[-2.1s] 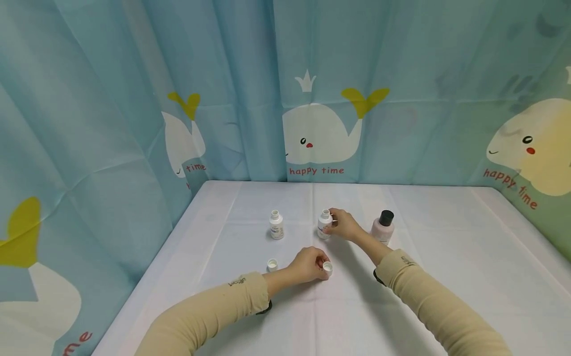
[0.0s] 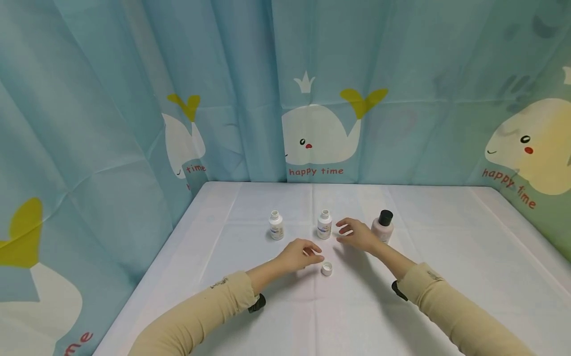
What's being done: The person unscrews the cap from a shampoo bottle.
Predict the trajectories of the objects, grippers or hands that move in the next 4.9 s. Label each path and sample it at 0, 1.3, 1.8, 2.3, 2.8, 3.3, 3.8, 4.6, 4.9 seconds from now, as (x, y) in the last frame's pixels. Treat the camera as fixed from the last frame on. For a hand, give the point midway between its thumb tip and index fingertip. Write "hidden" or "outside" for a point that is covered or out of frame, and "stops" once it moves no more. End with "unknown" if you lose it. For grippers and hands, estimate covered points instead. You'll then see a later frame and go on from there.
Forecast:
left hand: (322, 258) (317, 235) (330, 231) (341, 224) (358, 217) (371, 210) (382, 211) (394, 215) (393, 216)
right hand: (337, 235) (358, 253) (373, 257) (388, 255) (398, 250) (401, 237) (401, 230) (389, 230) (383, 228)

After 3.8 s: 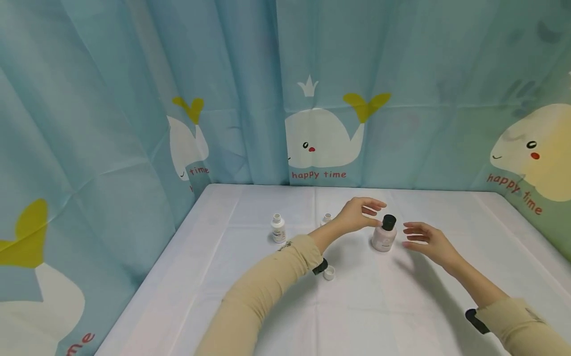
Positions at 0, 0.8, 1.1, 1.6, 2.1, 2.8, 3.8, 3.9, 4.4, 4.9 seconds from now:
pink shampoo bottle: (385, 235) (384, 236) (384, 236) (384, 236) (384, 238) (388, 234) (372, 236) (369, 237) (361, 246) (354, 258)
black bottle cap: (389, 222) (388, 221) (388, 221) (388, 221) (388, 223) (391, 219) (371, 217) (367, 218) (351, 226) (344, 235)
left hand: (385, 215) (397, 219) (396, 221) (394, 221) (394, 222) (397, 220) (376, 218) (372, 218) (354, 225) (347, 235)
right hand: (404, 234) (391, 234) (386, 232) (383, 232) (384, 234) (386, 232) (368, 233) (365, 235) (357, 244) (348, 257)

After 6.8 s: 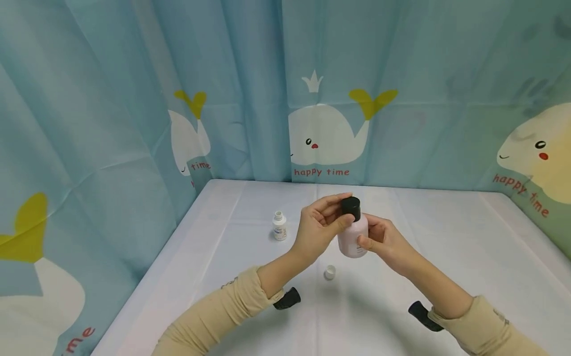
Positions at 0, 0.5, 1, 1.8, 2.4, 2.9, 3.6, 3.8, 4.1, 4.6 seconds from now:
black bottle cap: (351, 208) (348, 203) (345, 206) (344, 219) (341, 221) stops
left hand: (352, 206) (350, 205) (352, 203) (344, 214) (340, 221) (339, 219) (340, 210) (341, 217) stops
right hand: (350, 229) (347, 224) (347, 226) (348, 237) stops

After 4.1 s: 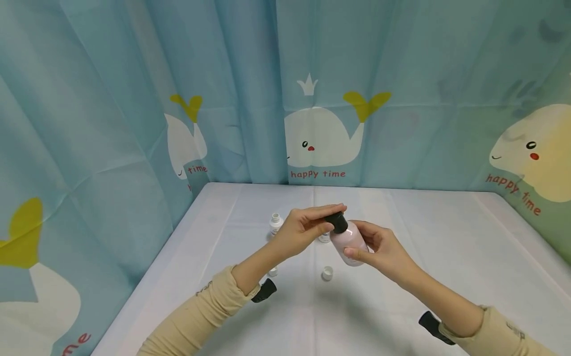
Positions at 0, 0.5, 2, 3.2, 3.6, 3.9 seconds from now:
left hand: (339, 218) (336, 221) (336, 217) (334, 231) (338, 224) (340, 218)

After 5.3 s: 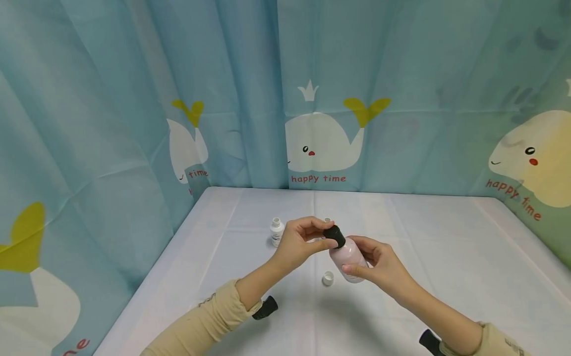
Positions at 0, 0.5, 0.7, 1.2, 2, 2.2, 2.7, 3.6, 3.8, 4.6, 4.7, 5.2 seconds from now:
left hand: (336, 236) (341, 228) (342, 226) (334, 223) (337, 233) (342, 229) (339, 220) (340, 226) (340, 227) (335, 220) (336, 223) (335, 230)

